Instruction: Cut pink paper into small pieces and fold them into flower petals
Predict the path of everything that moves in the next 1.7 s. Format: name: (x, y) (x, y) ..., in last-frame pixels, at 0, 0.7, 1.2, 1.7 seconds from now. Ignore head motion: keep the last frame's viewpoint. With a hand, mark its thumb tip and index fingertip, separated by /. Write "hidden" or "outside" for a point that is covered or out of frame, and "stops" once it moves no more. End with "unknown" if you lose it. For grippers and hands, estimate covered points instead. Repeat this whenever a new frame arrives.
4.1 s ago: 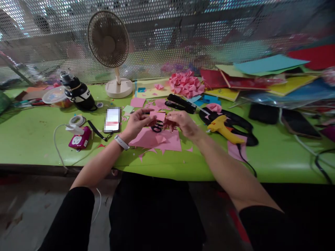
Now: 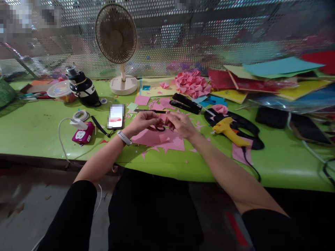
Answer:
small pink paper piece: (163, 117) (154, 109) (151, 107) (150, 106)
black-handled scissors: (160, 127) (163, 124) (166, 116) (164, 115)
left hand: (162, 120)/(160, 120) (155, 108)/(153, 111) (153, 107)/(151, 109) (152, 105)/(150, 107)
right hand: (165, 114)/(167, 123) (162, 129)/(169, 127) (166, 124)/(170, 121) (161, 122)/(165, 120)

